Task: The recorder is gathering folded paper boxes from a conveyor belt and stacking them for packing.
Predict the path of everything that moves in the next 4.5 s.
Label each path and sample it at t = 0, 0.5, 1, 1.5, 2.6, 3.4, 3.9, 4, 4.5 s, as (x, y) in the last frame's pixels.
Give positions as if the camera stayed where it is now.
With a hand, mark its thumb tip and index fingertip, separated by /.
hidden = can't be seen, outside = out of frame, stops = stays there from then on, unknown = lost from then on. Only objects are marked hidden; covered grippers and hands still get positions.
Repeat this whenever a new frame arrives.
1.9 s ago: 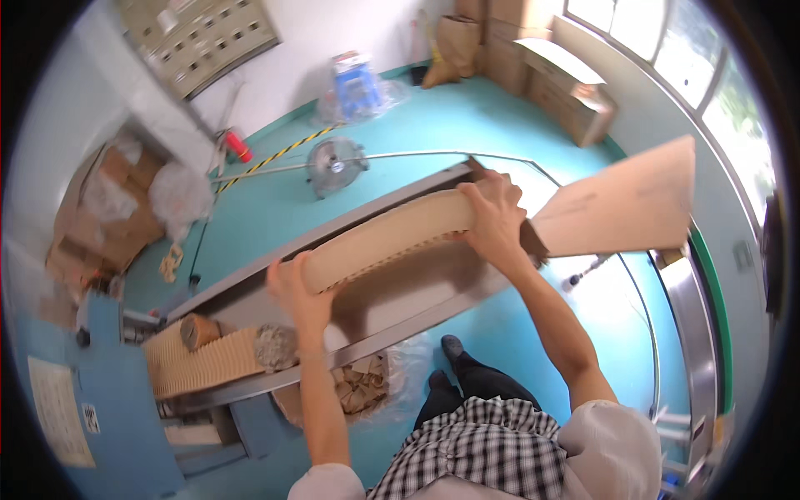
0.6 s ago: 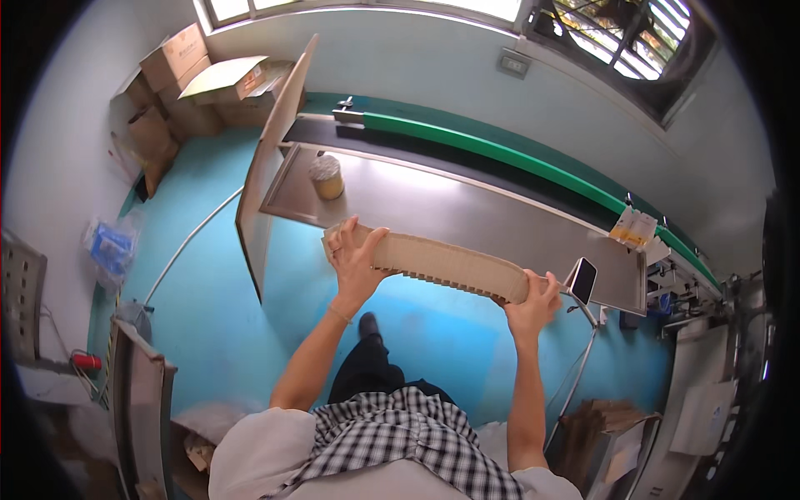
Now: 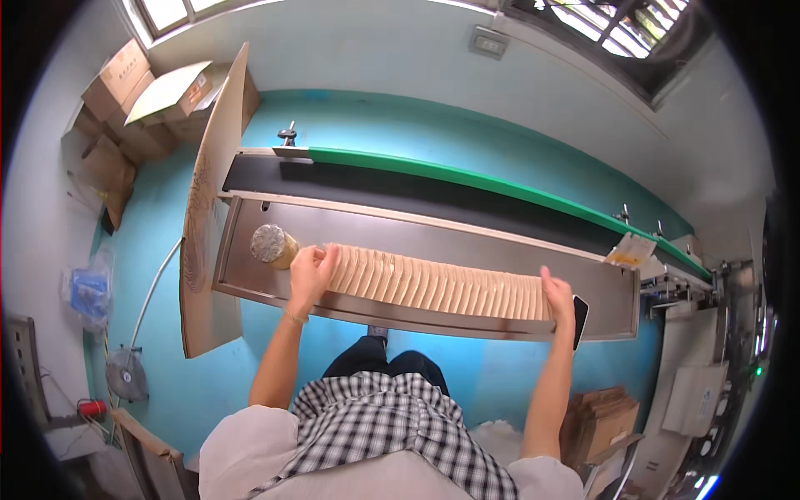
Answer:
long row of folded brown paper: (435, 285) (414, 260) (399, 256) (392, 256) (386, 252) (380, 251) (374, 250) stops
left hand: (346, 261)/(320, 251) (339, 271)/(311, 241) (508, 254)/(515, 225) (496, 268)/(499, 234) (482, 270)/(481, 236) (471, 268)/(471, 233) (467, 269)/(465, 235) (463, 271)/(464, 235) (460, 269)/(460, 233)
right hand: (537, 274)/(541, 281) (504, 272)/(512, 267) (515, 255)/(507, 259) (502, 251)/(501, 256) (508, 232)/(501, 236) (475, 250)/(476, 252) (472, 245)/(471, 248) (464, 252)/(464, 251) (460, 247)/(463, 245)

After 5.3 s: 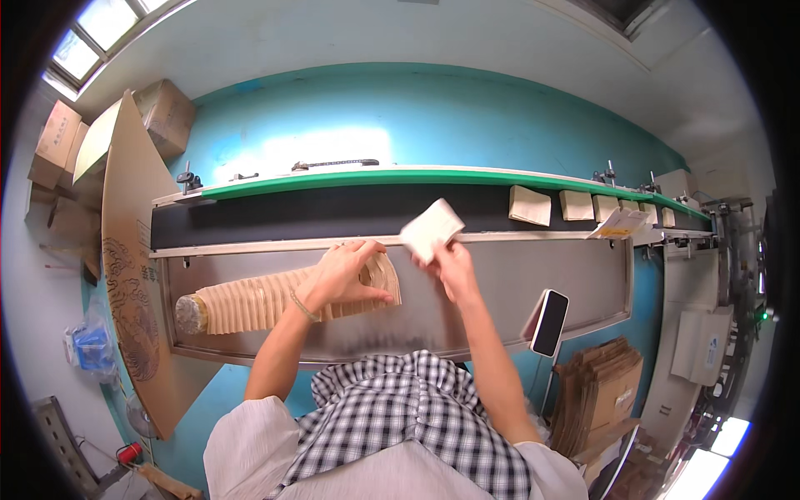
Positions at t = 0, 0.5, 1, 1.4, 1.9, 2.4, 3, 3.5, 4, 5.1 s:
long row of folded brown paper: (288, 295) (276, 298) (269, 297) (268, 295) (262, 293) (258, 295) (256, 295) (254, 294) (247, 296) (241, 298)
left hand: (388, 298)/(379, 252) (374, 301)/(372, 254) (364, 296)/(362, 245) (369, 296)/(364, 248) (360, 294)/(358, 247) (357, 288)/(353, 242) (344, 293)/(343, 248) (340, 292)/(336, 249) (328, 295)/(327, 248) (320, 292)/(318, 251)
right hand: (432, 239)/(424, 245) (398, 269)/(398, 267) (373, 261)/(378, 258) (383, 268)/(385, 268) (372, 266)/(377, 260) (364, 256)/(368, 254) (360, 255)/(365, 253) (380, 233)/(377, 236) (347, 269)/(350, 270) (364, 248)/(364, 247)

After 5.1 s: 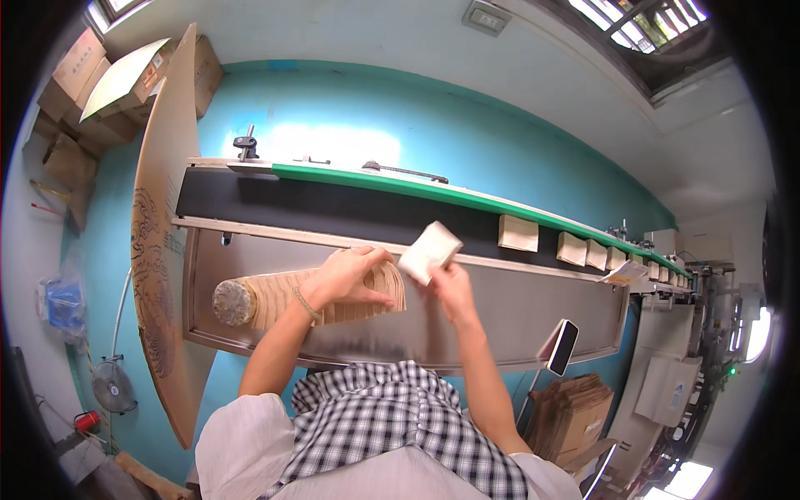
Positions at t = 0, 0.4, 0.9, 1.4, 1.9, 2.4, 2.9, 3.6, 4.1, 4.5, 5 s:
long row of folded brown paper: (294, 295) (292, 293) (285, 296) (305, 296) (301, 294) (296, 295) (291, 295) (286, 296) (293, 299) (293, 297) (322, 289)
left hand: (389, 302)/(389, 260) (381, 304)/(381, 258) (375, 304)/(375, 256) (372, 303)/(365, 259) (359, 304)/(356, 263) (348, 308)/(347, 264) (342, 310)/(340, 262) (333, 316)/(332, 265) (326, 313)/(319, 264) (276, 322)/(255, 317) (351, 308)/(298, 272)
right hand: (428, 263)/(423, 261) (387, 277)/(390, 272) (375, 274)/(381, 269) (413, 246)/(408, 246) (394, 268)/(392, 266) (363, 285)/(365, 277) (343, 284)/(351, 271) (330, 288)/(340, 274) (359, 258)/(358, 259) (332, 283)/(330, 282) (361, 285)/(358, 281)

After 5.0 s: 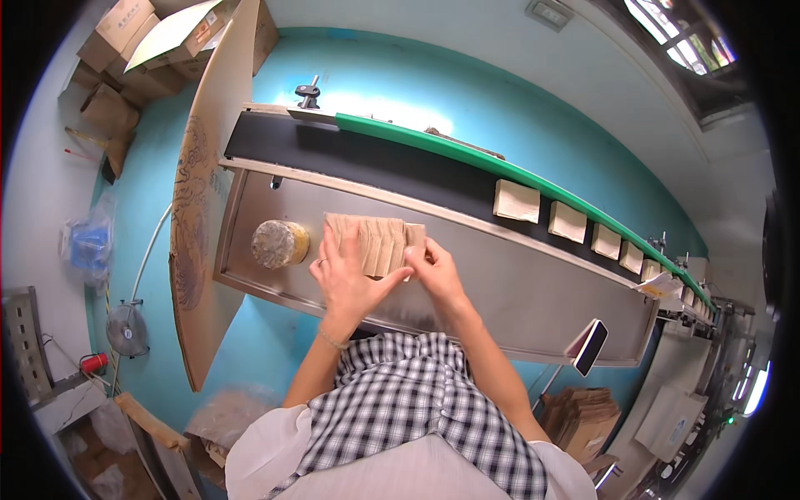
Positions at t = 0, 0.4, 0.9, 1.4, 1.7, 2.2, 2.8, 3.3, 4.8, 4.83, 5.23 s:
long row of folded brown paper: (371, 246) (381, 239) (383, 238) (380, 233) (402, 237) (394, 233) (382, 232) (419, 237) (415, 241) (411, 239) (425, 240)
left hand: (399, 270)/(352, 224) (401, 259)/(372, 214) (406, 261)/(370, 209) (407, 261)/(377, 208) (425, 261)/(404, 216) (409, 252)/(389, 209) (390, 243)/(375, 207) (426, 254)/(395, 205) (425, 257)/(397, 215) (424, 256)/(397, 214) (428, 256)/(411, 220)
right hand: (411, 249)/(407, 245) (452, 217)/(442, 225) (415, 242)/(409, 246) (437, 237)/(432, 237) (432, 231)/(429, 232) (434, 244)/(433, 243) (459, 226)/(453, 227) (439, 235)/(439, 234) (436, 243)/(432, 242) (439, 243)/(435, 240) (436, 233)/(437, 230)

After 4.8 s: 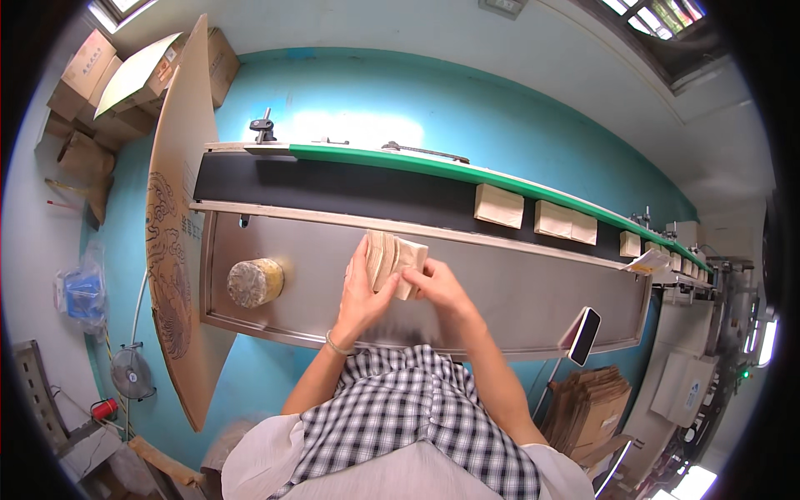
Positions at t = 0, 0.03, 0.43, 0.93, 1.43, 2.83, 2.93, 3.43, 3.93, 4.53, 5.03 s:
small stack of folded paper: hidden hidden hidden hidden (424, 200) (416, 279) (416, 273) (514, 206) hidden hidden hidden
left hand: (397, 275)/(364, 236) (397, 274)/(364, 236) (400, 273)/(379, 239) (399, 277)/(376, 243) (391, 280)/(375, 250) (412, 289)/(407, 242) (415, 285)/(407, 243) (412, 306)/(410, 288) (401, 370)/(396, 369) (418, 426)/(413, 420) (389, 441)/(388, 439)
right hand: (408, 257)/(405, 256) (411, 257)/(408, 254) (407, 248)/(409, 243) (436, 231)/(430, 231) (436, 231)/(430, 231) (423, 287)/(434, 254) (428, 283)/(436, 252) (519, 222)/(528, 222) (445, 249)/(449, 232) (360, 321)/(356, 316) (322, 340)/(318, 330)

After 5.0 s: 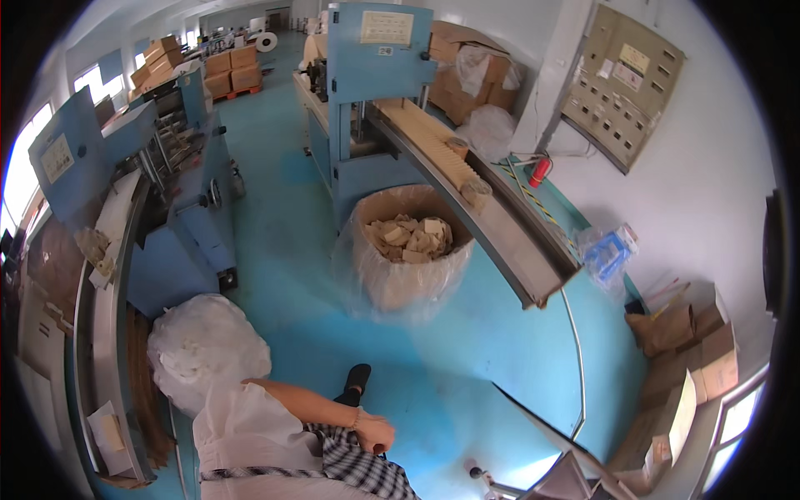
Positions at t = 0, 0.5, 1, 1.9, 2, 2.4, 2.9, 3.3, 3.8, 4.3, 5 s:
long row of folded brown paper: (428, 145) (428, 145) (428, 145) (428, 145) (428, 145) (444, 152) (439, 174) (439, 173) (442, 177) (490, 198) (478, 183)
gray cylindrical weight: (475, 192) (475, 192) (475, 192) (505, 205) (514, 201) (514, 201) (514, 201) (514, 201) (514, 201) (514, 201) (448, 169)
left hand: (370, 450)/(371, 451) (368, 380)/(367, 382) (375, 314)/(373, 317) (466, 211)/(475, 187) (470, 207)/(475, 184) (445, 175)/(437, 157) (409, 137)/(389, 133) (408, 142)/(396, 137) (422, 141)/(417, 142) (477, 195)/(474, 190) (474, 200)/(471, 185)
right hand: (485, 498)/(489, 498) (436, 344)/(437, 342) (420, 268)/(421, 264) (503, 209)/(515, 197) (499, 206)/(506, 198) (469, 202)/(485, 199) (457, 206)/(479, 195) (458, 207)/(482, 194) (471, 195)/(485, 195) (538, 256)/(553, 252) (451, 183)/(452, 166)

